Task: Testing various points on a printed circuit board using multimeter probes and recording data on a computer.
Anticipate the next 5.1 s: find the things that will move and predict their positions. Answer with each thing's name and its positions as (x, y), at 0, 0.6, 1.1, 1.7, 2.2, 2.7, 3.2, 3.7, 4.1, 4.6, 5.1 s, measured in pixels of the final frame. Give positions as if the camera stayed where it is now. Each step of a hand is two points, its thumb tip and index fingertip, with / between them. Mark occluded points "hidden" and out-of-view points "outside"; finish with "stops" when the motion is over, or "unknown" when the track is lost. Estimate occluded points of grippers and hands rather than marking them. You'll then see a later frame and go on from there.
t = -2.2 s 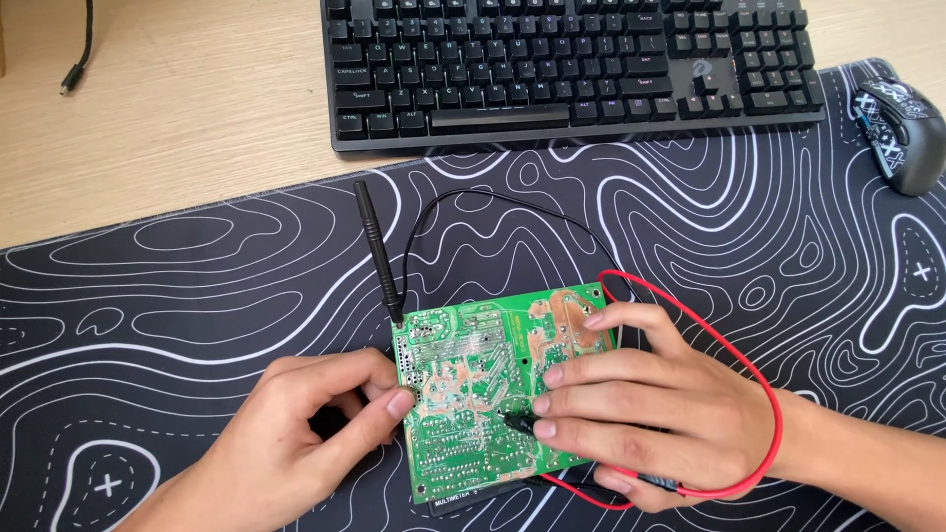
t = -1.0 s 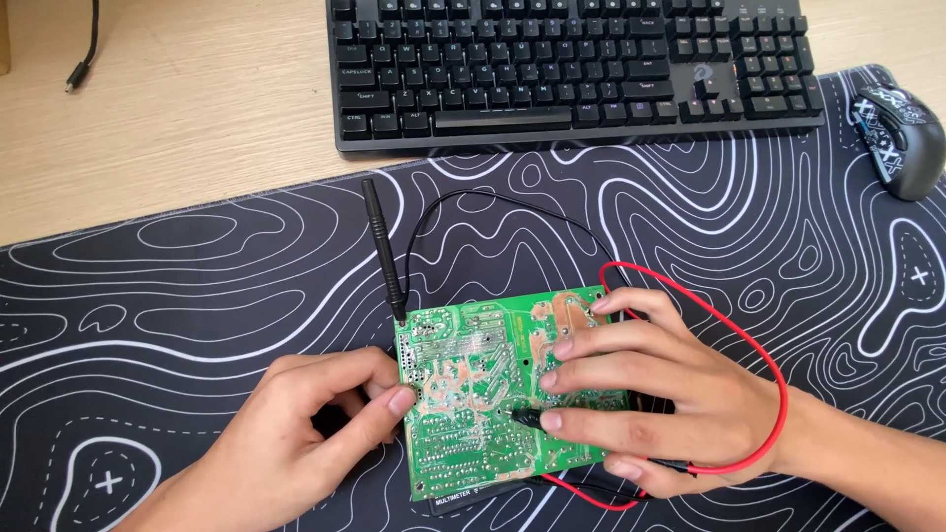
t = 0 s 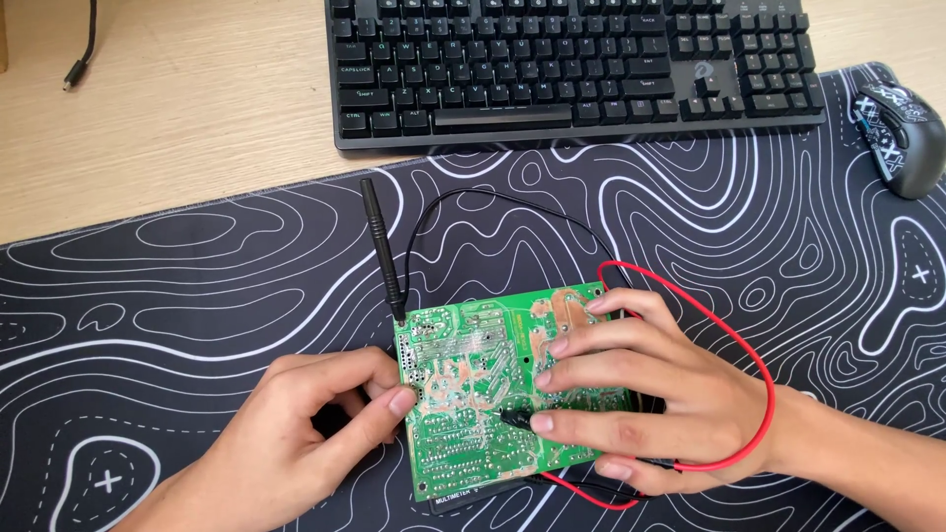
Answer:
red multimeter probe: (591, 445) (612, 438) (630, 409) (645, 388) (651, 384) (652, 378) stops
left hand: (409, 396)/(388, 427) (408, 396)/(391, 426) (410, 397)/(387, 436) (412, 403)/(397, 437) (414, 405)/(409, 439) (413, 405)/(402, 440) stops
right hand: (607, 462)/(541, 429) (632, 455)/(559, 426) (645, 418)/(579, 402) (659, 386)/(592, 382) (665, 385)/(598, 380) (667, 375)/(602, 375) (677, 373)/(606, 373) (677, 372)/(611, 368) (659, 381)/(608, 374) (631, 386)/(598, 371) (630, 386)/(600, 371)

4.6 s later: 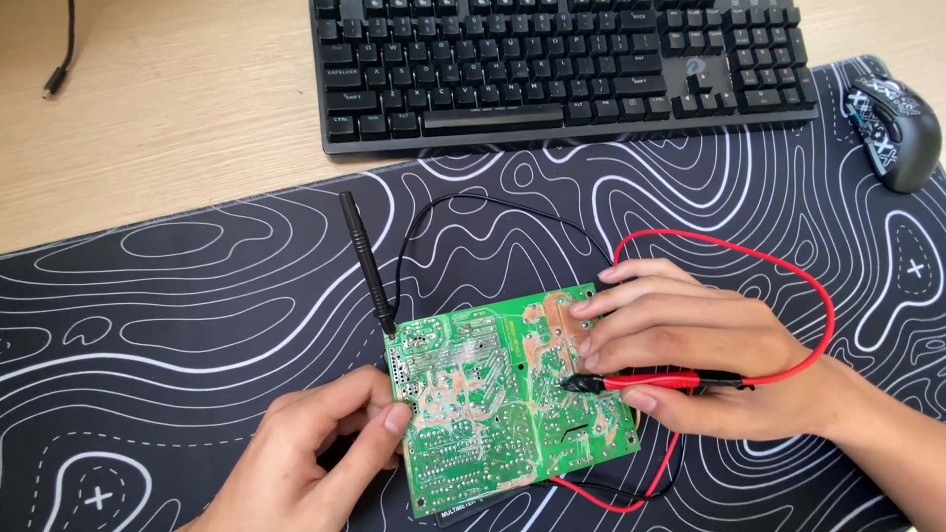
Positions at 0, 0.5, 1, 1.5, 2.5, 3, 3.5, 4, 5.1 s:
red multimeter probe: (647, 381) (649, 382) (649, 378) (641, 384) (596, 445) (562, 458) (595, 441) (559, 450) (568, 383)
right hand: (624, 392)/(590, 377) (622, 392)/(592, 376) (626, 387)/(590, 370) (620, 396)/(580, 377) (590, 456)/(543, 419) (545, 463)/(506, 435) (559, 438)/(539, 437) (548, 463)/(506, 443) (589, 398)/(531, 387)

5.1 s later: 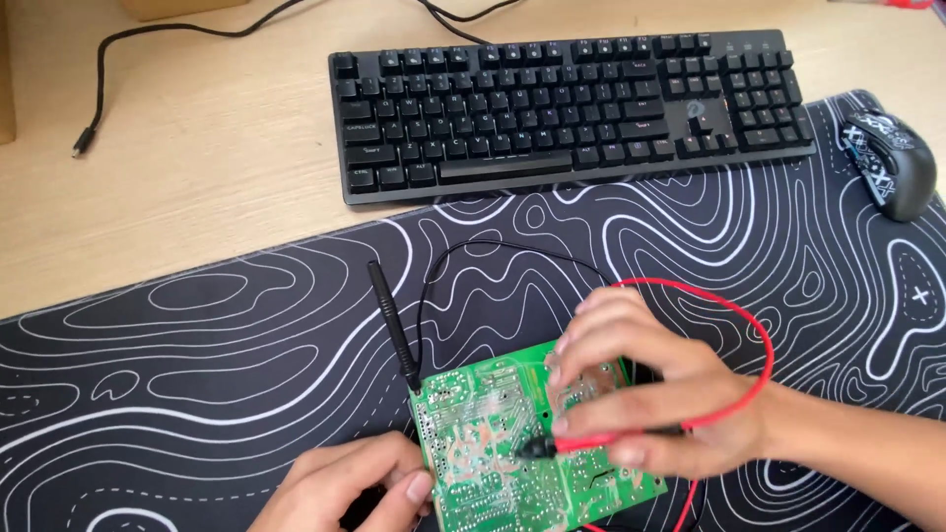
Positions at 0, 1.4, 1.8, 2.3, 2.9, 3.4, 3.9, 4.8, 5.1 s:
right hand: (620, 456)/(559, 440) (612, 449)/(560, 433) (605, 436)/(553, 413) (607, 454)/(556, 433) (584, 459)/(553, 437) stops

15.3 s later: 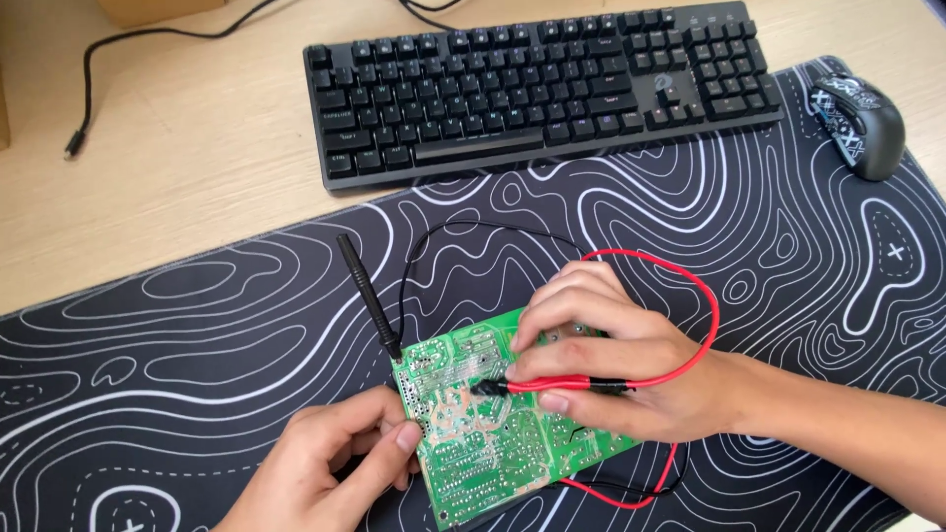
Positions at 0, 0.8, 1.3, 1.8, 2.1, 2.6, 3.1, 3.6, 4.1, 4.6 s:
red multimeter probe: (550, 384) (549, 353) (556, 349) (553, 346) (554, 342) stops
right hand: (543, 403)/(511, 381) (551, 371)/(511, 346) (555, 367)/(517, 348) (554, 365)/(512, 344) (545, 365)/(506, 334) stops

